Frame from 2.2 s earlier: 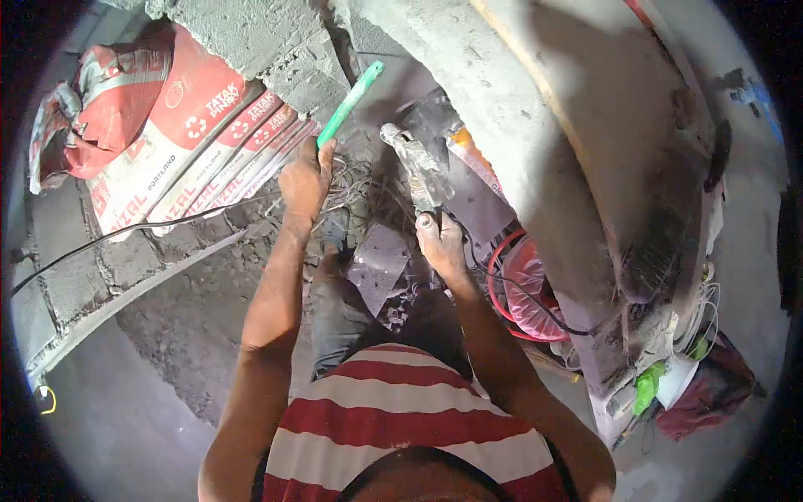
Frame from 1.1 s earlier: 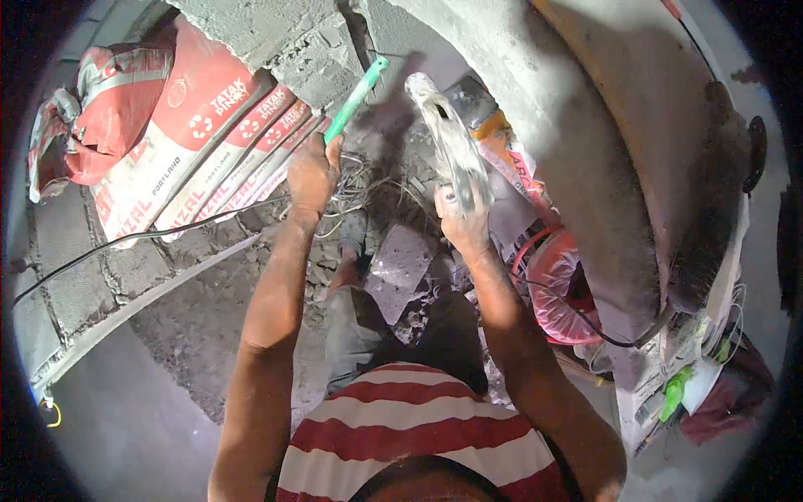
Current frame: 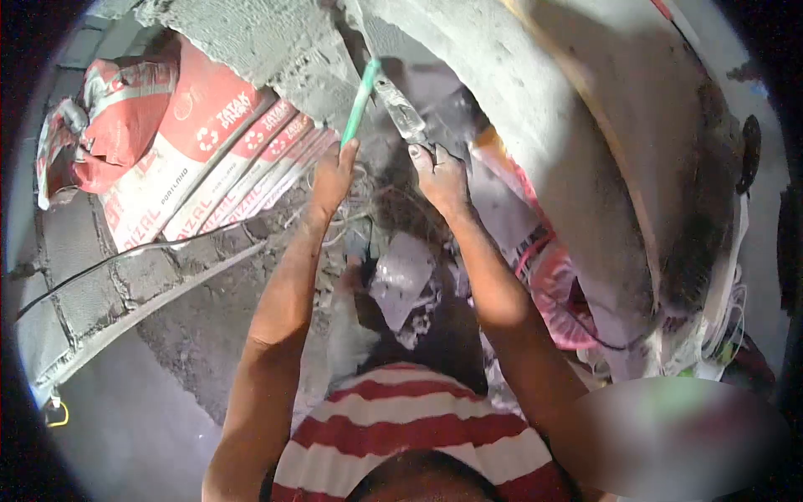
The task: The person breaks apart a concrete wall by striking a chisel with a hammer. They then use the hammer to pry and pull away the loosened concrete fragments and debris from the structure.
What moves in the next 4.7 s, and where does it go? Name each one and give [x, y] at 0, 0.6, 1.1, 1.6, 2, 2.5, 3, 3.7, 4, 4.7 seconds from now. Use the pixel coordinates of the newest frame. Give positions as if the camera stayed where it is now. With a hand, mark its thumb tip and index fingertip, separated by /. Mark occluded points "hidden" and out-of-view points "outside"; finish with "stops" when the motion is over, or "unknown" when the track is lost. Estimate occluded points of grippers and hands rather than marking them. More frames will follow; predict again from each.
green-handled chisel: [359, 105] [355, 114] [352, 117] [353, 117] [352, 116] [356, 108] [370, 136] [355, 116] stops
cement-crusted claw hammer: [404, 117] [441, 176] [452, 154] [440, 170] [440, 203] [413, 114] [450, 164] [452, 168] [436, 174] [438, 147]
left hand: [356, 135]/[346, 145] [340, 146]/[321, 152] [331, 144]/[309, 149] [333, 144]/[312, 148] [338, 142]/[317, 148] [347, 138]/[327, 147] [357, 170]/[339, 176] [334, 145]/[311, 140] [332, 139]/[310, 144] [334, 138]/[311, 139]
right hand: [417, 157]/[429, 157] [443, 205]/[439, 224] [445, 186]/[436, 196] [416, 181]/[414, 169] [414, 187]/[414, 173] [412, 146]/[415, 142] [446, 194]/[441, 214] [429, 196]/[421, 192] [412, 196]/[409, 188] [428, 177]/[419, 188]

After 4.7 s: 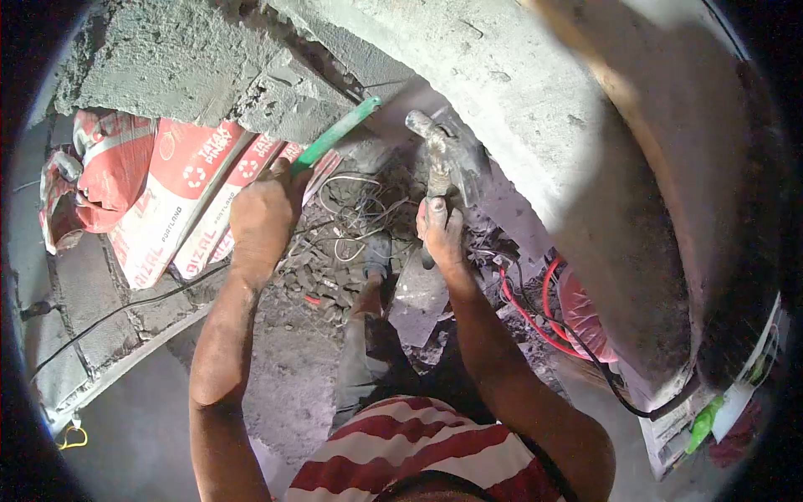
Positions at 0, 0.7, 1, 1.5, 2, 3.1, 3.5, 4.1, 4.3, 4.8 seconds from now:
green-handled chisel: [333, 136] [326, 141] [320, 142] [321, 142] [370, 152] [353, 119] [365, 140] [373, 119] stops
cement-crusted claw hammer: [439, 161] [417, 189] [406, 210] [370, 194] [411, 206] [446, 136] [450, 148] [462, 145] [459, 149] [416, 127]
left hand: [306, 170]/[284, 174] [300, 177]/[280, 183] [303, 175]/[282, 181] [312, 174]/[296, 179] [360, 199]/[339, 204] [339, 153]/[323, 161] [340, 189]/[325, 181] [357, 161]/[347, 165] [356, 160]/[345, 172] [360, 157]/[348, 166]
right hand: [429, 198]/[423, 210] [406, 196]/[409, 179] [404, 214]/[412, 199] [378, 218]/[395, 191] [409, 240]/[420, 225] [438, 156]/[429, 174] [444, 171]/[427, 188] [465, 154]/[441, 176] [454, 158]/[436, 177] [415, 150]/[412, 163]

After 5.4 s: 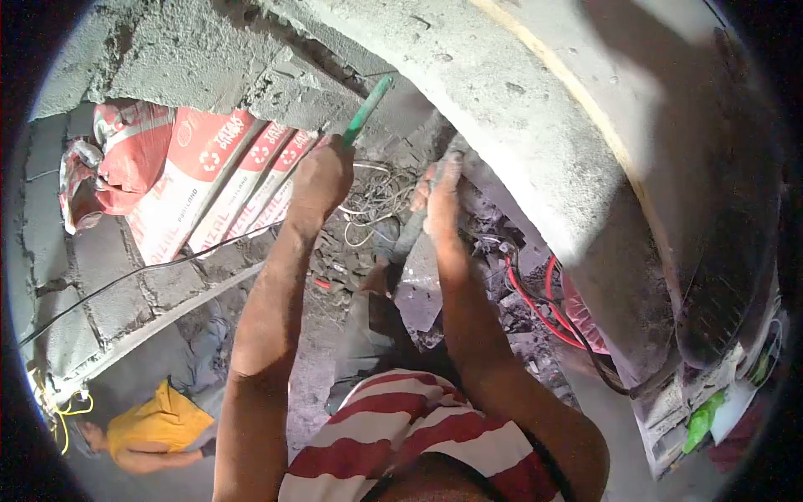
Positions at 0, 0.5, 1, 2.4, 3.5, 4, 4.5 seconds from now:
green-handled chisel: [365, 112] [348, 108] [359, 200] [344, 125] [348, 119] [396, 158] [356, 115]
cement-crusted claw hammer: [453, 149] [399, 105] [442, 134] [412, 182] [374, 196] [433, 158] [432, 159]
left hand: [349, 148]/[341, 150] [343, 138]/[336, 154] [339, 214]/[331, 211] [340, 155]/[328, 159] [343, 151]/[337, 156] [397, 190]/[404, 211] [354, 146]/[344, 155]
right hand: [458, 156]/[427, 173] [400, 128]/[400, 144] [427, 161]/[427, 178] [408, 200]/[411, 184] [389, 194]/[400, 169] [432, 187]/[439, 174] [437, 191]/[437, 201]

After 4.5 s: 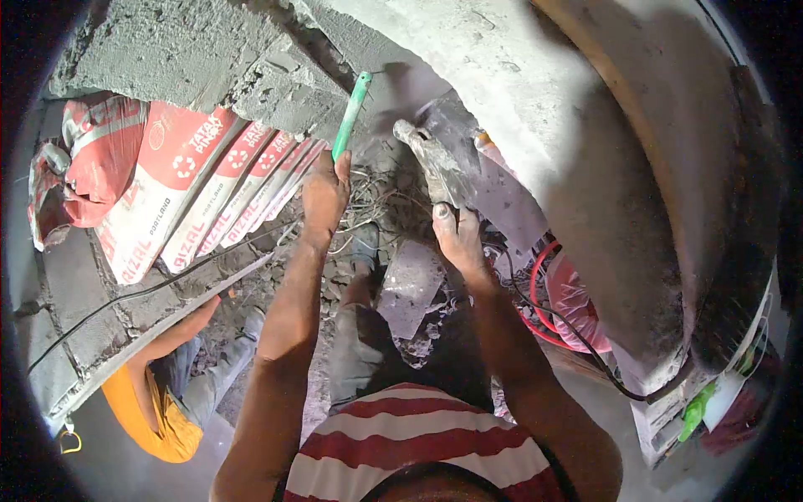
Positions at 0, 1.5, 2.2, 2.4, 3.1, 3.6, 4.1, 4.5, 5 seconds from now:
green-handled chisel: [350, 117] [344, 130] [329, 126] [320, 126] [322, 121] [334, 117] [348, 124] [353, 105] [356, 101]
cement-crusted claw hammer: [435, 168] [433, 184] [440, 177] [376, 153] [366, 144] [388, 121] [446, 156] [465, 152] [426, 124]
left hand: [347, 152]/[335, 161] [339, 167]/[321, 170] [318, 163]/[298, 169] [310, 159]/[295, 166] [313, 152]/[301, 154] [328, 151]/[309, 159] [339, 170]/[327, 174] [337, 149]/[326, 153] [341, 144]/[329, 152]
right hand: [442, 203]/[439, 213] [437, 218]/[442, 214] [413, 204]/[411, 187] [385, 165]/[399, 151] [389, 161]/[407, 153] [395, 150]/[409, 144] [449, 194]/[448, 204] [472, 174]/[454, 188] [420, 141]/[412, 165]

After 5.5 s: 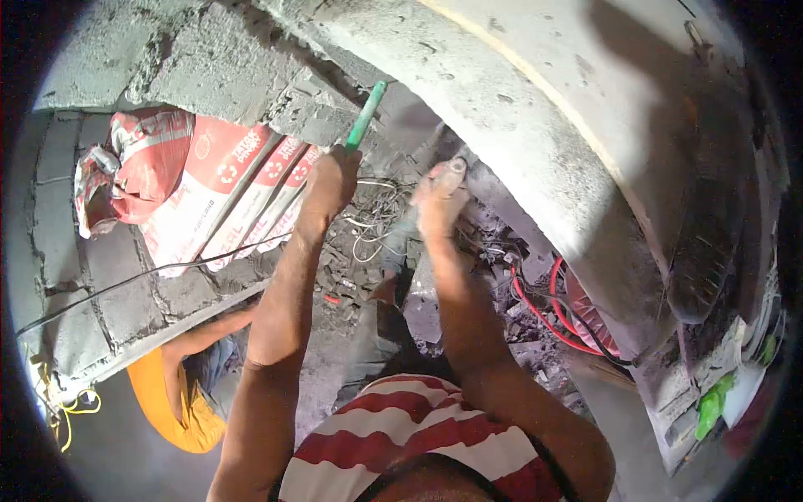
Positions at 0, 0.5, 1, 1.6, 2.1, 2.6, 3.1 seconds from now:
green-handled chisel: [365, 117] [364, 117] [364, 158] [352, 134] [373, 143] [351, 137] [347, 133]
cement-crusted claw hammer: [460, 159] [417, 124] [445, 189] [408, 179] [366, 152] [422, 186] [391, 144]
left hand: [354, 149]/[346, 155] [363, 156]/[351, 154] [353, 188]/[343, 181] [350, 158]/[343, 165] [362, 181]/[354, 180] [345, 164]/[333, 171] [344, 160]/[330, 165]
right hand: [441, 156]/[430, 174] [409, 147]/[409, 167] [448, 214]/[444, 230] [419, 213]/[444, 194] [385, 173]/[402, 157] [428, 216]/[434, 206] [404, 164]/[421, 155]

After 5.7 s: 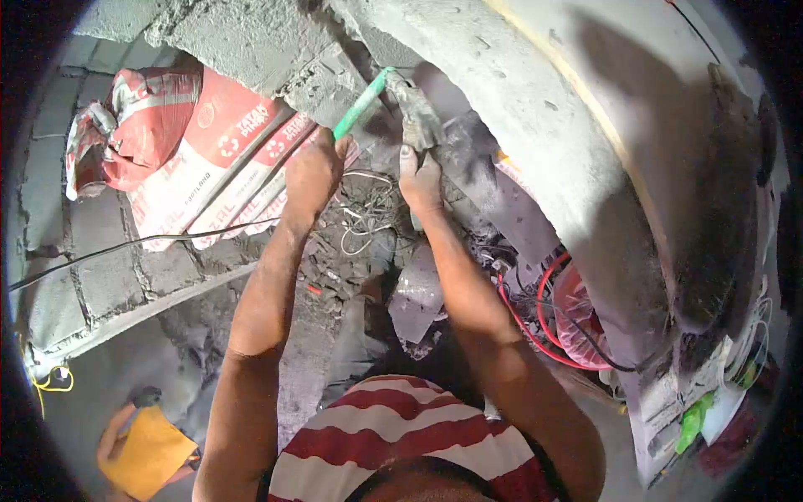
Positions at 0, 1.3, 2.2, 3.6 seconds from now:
cement-crusted claw hammer: [415, 119] [445, 142] [390, 180] [370, 179]
left hand: [348, 137]/[327, 140] [353, 146]/[339, 151] [361, 154]/[363, 153] [374, 155]/[365, 142]
right hand: [415, 160]/[417, 160] [436, 186]/[440, 178] [422, 198]/[427, 180] [408, 196]/[425, 184]

